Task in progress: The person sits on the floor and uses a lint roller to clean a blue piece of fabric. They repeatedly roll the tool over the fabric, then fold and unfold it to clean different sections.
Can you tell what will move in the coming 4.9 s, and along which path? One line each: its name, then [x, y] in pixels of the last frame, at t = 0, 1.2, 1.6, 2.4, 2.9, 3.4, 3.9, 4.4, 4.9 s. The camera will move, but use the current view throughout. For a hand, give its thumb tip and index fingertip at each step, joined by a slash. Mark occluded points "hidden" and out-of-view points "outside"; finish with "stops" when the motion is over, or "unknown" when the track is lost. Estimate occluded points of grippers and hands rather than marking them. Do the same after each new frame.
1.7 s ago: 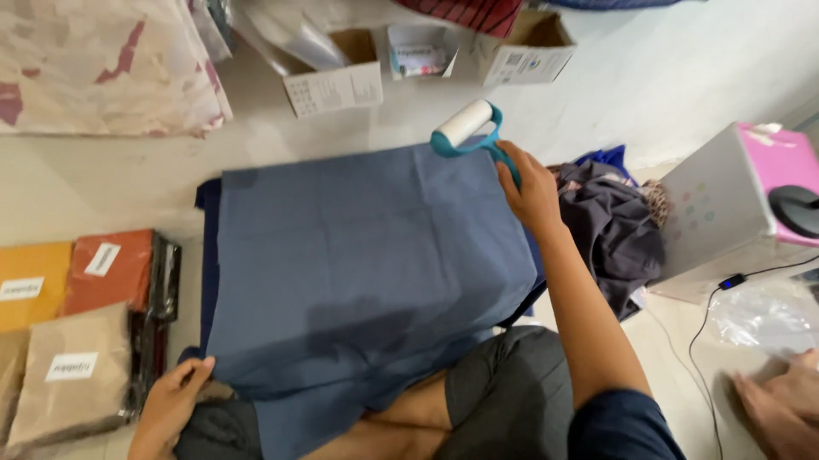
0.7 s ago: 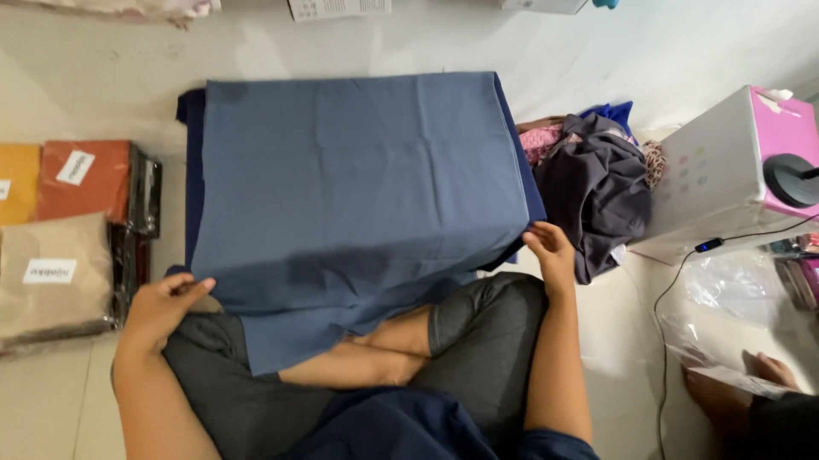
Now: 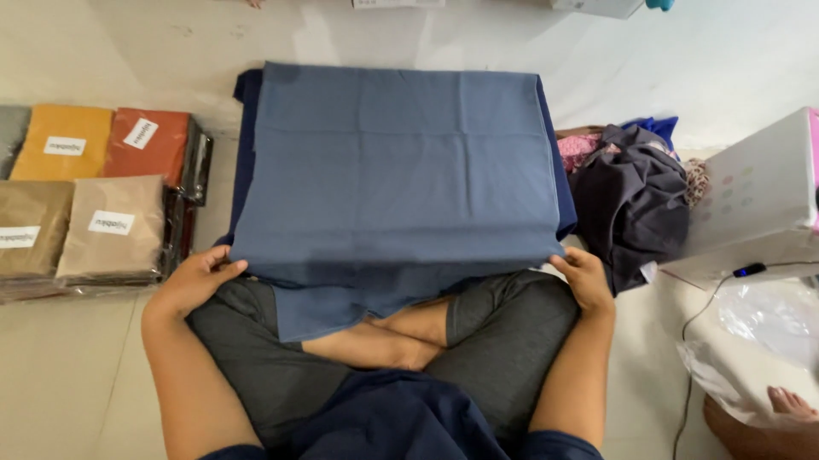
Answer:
teal lint roller: [658, 4] [658, 4] [658, 4] [658, 4] outside [395, 176] [292, 111] [406, 209] [349, 79]
slate blue fabric: [399, 185] [405, 152] [401, 135] [408, 137] [412, 141] [404, 137] [402, 141] [403, 135] [416, 140]
left hand: [238, 260]/[238, 265] [269, 62]/[263, 67] [272, 54]/[250, 31] [284, 195]/[255, 164] [271, 186]/[266, 185] [256, 178]/[247, 171] [253, 179]/[250, 177] [263, 175]/[255, 161] [323, 163]/[302, 138]
right hand: [547, 257]/[552, 253] [548, 86]/[557, 91] [538, 84]/[553, 74] [624, 112]/[622, 119] outside [413, 193]/[411, 175] [297, 128]/[294, 110] [410, 235]/[408, 210] [354, 97]/[354, 79]

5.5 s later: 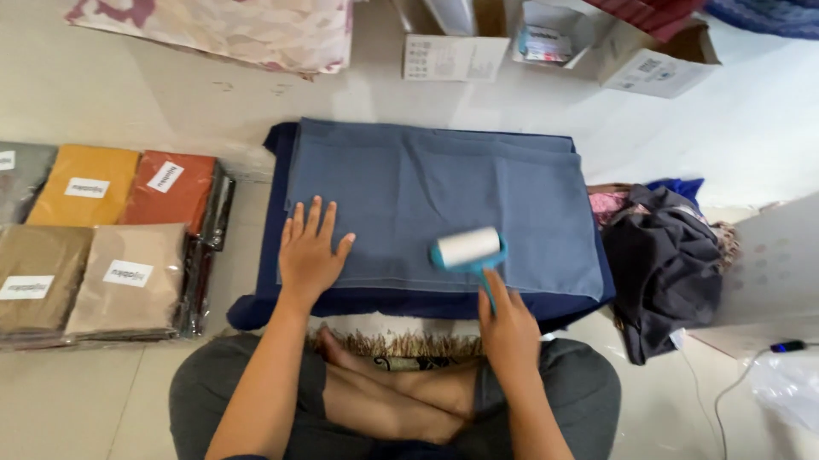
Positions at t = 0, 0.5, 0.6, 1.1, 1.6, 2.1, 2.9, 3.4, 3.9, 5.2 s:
teal lint roller: [473, 259] [451, 161] [466, 195] [526, 236] [521, 181] [578, 264] [595, 273] [747, 116] [708, 72] [708, 72]
slate blue fabric: [438, 208] [441, 214] [441, 212] [437, 211] [441, 213] [432, 208] [429, 213] [444, 221] [452, 213] [444, 191]
left hand: [353, 239]/[333, 208] [356, 241]/[332, 209] [355, 241]/[332, 209] [353, 241]/[330, 209] [356, 240]/[333, 210] [353, 242]/[329, 212] [354, 241]/[329, 210] [321, 270]/[306, 240] [301, 275]/[303, 271] [290, 204]/[283, 204]
right hand: [480, 292]/[481, 269] [457, 188]/[460, 168] [473, 225]/[476, 204] [532, 268]/[538, 248] [526, 210]/[532, 189] [585, 294]/[591, 274] [603, 307]/[610, 283] [748, 176]/[768, 153] [742, 119]/[770, 109] [602, 235]/[588, 228]

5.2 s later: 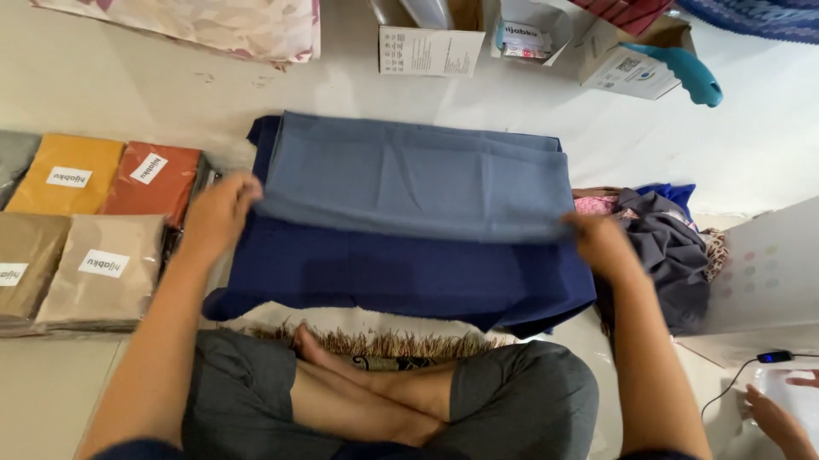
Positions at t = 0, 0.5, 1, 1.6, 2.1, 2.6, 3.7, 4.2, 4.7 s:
slate blue fabric: [416, 181] [419, 163] [420, 166] [419, 226] [413, 282] [412, 317] [401, 270] [400, 271] [400, 256]
left hand: [260, 189]/[253, 190] [285, 133]/[276, 135] [298, 133]/[292, 139] [244, 267]/[241, 269] [223, 327]/[222, 321] [196, 303]/[198, 304] [248, 164]/[244, 170] stops
right hand: [577, 230]/[563, 223] [551, 174]/[558, 170] [560, 189]/[561, 175] [593, 302]/[591, 290] [607, 413]/[602, 407] [622, 357]/[622, 348] [543, 169]/[552, 186] [540, 175]/[544, 174] [536, 155]/[541, 150]

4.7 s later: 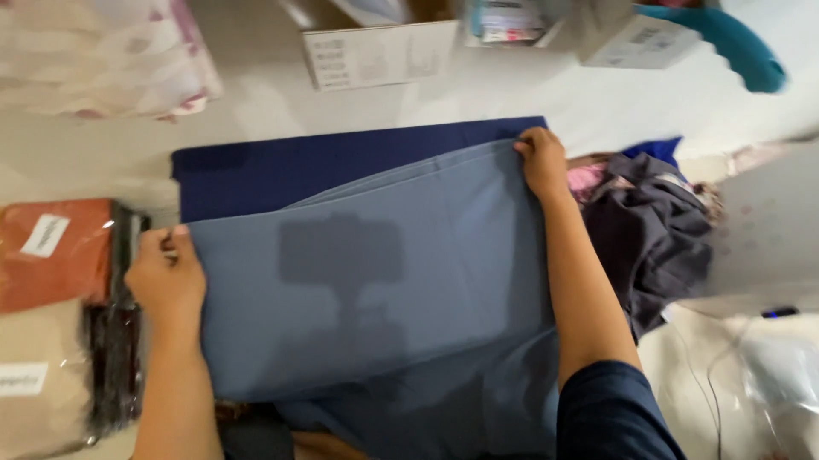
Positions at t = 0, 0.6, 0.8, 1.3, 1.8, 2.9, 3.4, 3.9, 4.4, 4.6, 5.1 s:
slate blue fabric: [384, 294] [400, 301] [400, 300] [404, 297] [407, 364] hidden outside [398, 237] [402, 242] [394, 247] [407, 275]
left hand: [176, 229]/[175, 235] [195, 240]/[189, 255] [198, 251]/[191, 268] [208, 235]/[197, 240] [110, 273]/[73, 258] unknown
right hand: [517, 143]/[522, 137] [525, 141]/[529, 138] [525, 139]/[529, 138] [527, 138]/[530, 135] [646, 165]/[647, 158] unknown

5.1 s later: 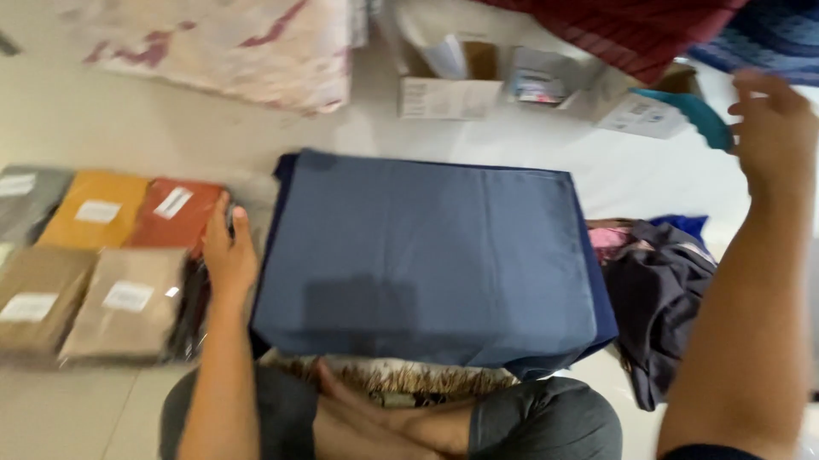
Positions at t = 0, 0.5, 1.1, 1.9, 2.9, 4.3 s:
teal lint roller: [691, 109] [592, 168] [326, 175] [356, 190] [407, 177] [468, 225]
slate blue fabric: [429, 256] [429, 256] [429, 256] [430, 233] [440, 231] [434, 236]
left hand: [240, 214]/[230, 197] [229, 247]/[217, 240] [230, 244]/[214, 236] [314, 237]/[303, 217] stops
right hand: [729, 88]/[723, 98] [606, 237]/[618, 227] [340, 193]/[337, 174] [369, 215]/[371, 197] [413, 205]/[420, 187] [474, 255]/[480, 235]

